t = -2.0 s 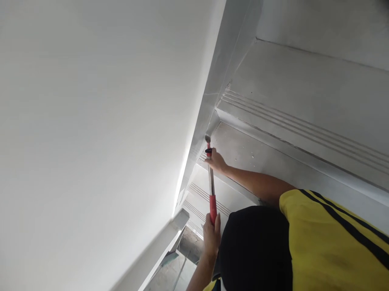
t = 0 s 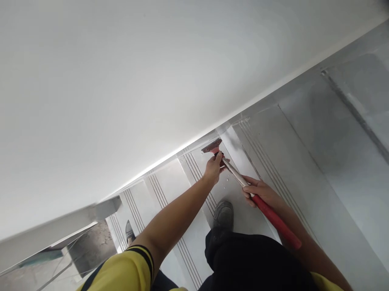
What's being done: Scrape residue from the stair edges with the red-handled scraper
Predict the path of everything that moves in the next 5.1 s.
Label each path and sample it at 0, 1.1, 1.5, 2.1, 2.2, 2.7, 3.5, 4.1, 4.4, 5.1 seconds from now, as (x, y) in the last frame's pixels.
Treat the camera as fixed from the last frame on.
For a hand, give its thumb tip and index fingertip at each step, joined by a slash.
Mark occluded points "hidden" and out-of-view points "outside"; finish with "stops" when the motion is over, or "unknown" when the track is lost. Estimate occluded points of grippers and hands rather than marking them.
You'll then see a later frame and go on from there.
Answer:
red-handled scraper: (243, 182) (233, 175) (230, 176) (236, 174) (229, 173) (239, 174) (244, 173) (238, 172) (236, 169) (229, 172)
left hand: (222, 150)/(224, 156) (216, 146)/(217, 153) (216, 147)/(218, 154) (218, 147)/(219, 154) (217, 148)/(218, 154) (223, 148)/(223, 153) (228, 145)/(227, 150) (226, 146)/(225, 151) (225, 147)/(223, 152) (216, 150)/(216, 154)
right hand: (244, 186)/(236, 174) (230, 181)/(224, 175) (233, 180)/(225, 174) (233, 181)/(225, 173) (231, 179)/(224, 172) (239, 179)/(230, 169) (242, 178)/(233, 169) (240, 177)/(232, 170) (240, 176)/(232, 171) (232, 179)/(229, 177)

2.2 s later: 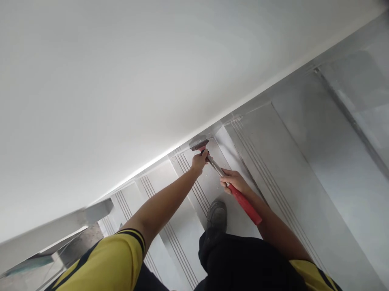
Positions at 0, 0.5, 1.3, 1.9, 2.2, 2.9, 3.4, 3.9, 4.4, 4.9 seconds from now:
red-handled scraper: (222, 174) (231, 175) (237, 174) (230, 173) (229, 170) (222, 173) (213, 176) (199, 191) (192, 194) (193, 189)
left hand: (210, 148)/(211, 155) (215, 148)/(216, 153) (220, 145)/(220, 150) (219, 146)/(217, 151) (217, 147)/(215, 153) (208, 150)/(208, 155) (200, 154)/(201, 158) (191, 161)/(193, 164) stops
right hand: (223, 181)/(216, 173) (231, 181)/(222, 170) (233, 180)/(225, 170) (232, 179)/(224, 172) (232, 178)/(224, 172) (223, 181)/(221, 178) (214, 186)/(213, 183) (198, 203)/(195, 196) (187, 205)/(188, 200) (186, 200)/(188, 197)

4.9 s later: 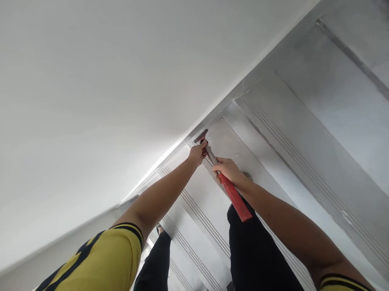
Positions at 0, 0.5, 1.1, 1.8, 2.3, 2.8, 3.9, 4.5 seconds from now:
red-handled scraper: (215, 163) (213, 167) (216, 171) (221, 172) (221, 169) (221, 168) (223, 163) (221, 164)
right hand: (214, 170)/(214, 167) (212, 178)/(209, 172) (216, 178)/(209, 170) (220, 177)/(211, 167) (223, 177)/(213, 167) (221, 173)/(213, 166) stops

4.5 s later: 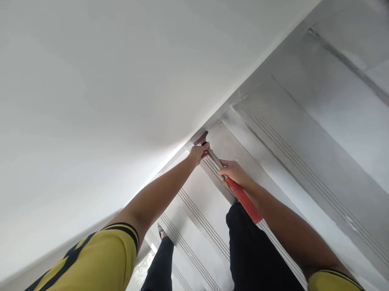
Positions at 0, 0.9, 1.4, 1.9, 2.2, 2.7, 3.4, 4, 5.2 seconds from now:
red-handled scraper: (221, 167) (226, 168) (227, 163) (230, 164) (228, 162) (238, 160) (237, 159) (230, 158) (218, 168)
left hand: (211, 142)/(210, 147) (214, 141)/(212, 147) (218, 137)/(216, 144) (218, 137)/(217, 144) (217, 136)/(216, 143) (221, 134)/(220, 141) (219, 134)/(219, 141) (216, 137)/(215, 144) (205, 145)/(205, 151)
right hand: (220, 175)/(220, 172) (228, 174)/(220, 169) (229, 170)/(225, 167) (232, 172)/(223, 166) (231, 169)/(225, 165) (240, 167)/(230, 161) (236, 164)/(229, 160) (233, 163)/(224, 159) (219, 174)/(215, 170)

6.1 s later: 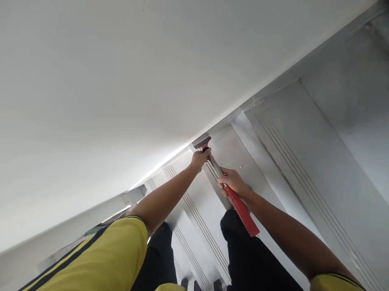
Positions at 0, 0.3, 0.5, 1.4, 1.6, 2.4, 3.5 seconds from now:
red-handled scraper: (220, 174) (219, 170) (220, 172) (224, 171) (216, 174) (215, 186) (214, 200)
left hand: (212, 149)/(211, 155) (211, 148)/(210, 154) (211, 148)/(211, 154) (214, 147)/(213, 153) (210, 150)/(208, 156) (210, 157)/(207, 162) (207, 209)/(213, 216)
right hand: (220, 183)/(215, 177) (219, 180)/(218, 177) (219, 181)/(217, 177) (223, 178)/(217, 172) (218, 181)/(215, 177) (212, 188)/(209, 180) unknown

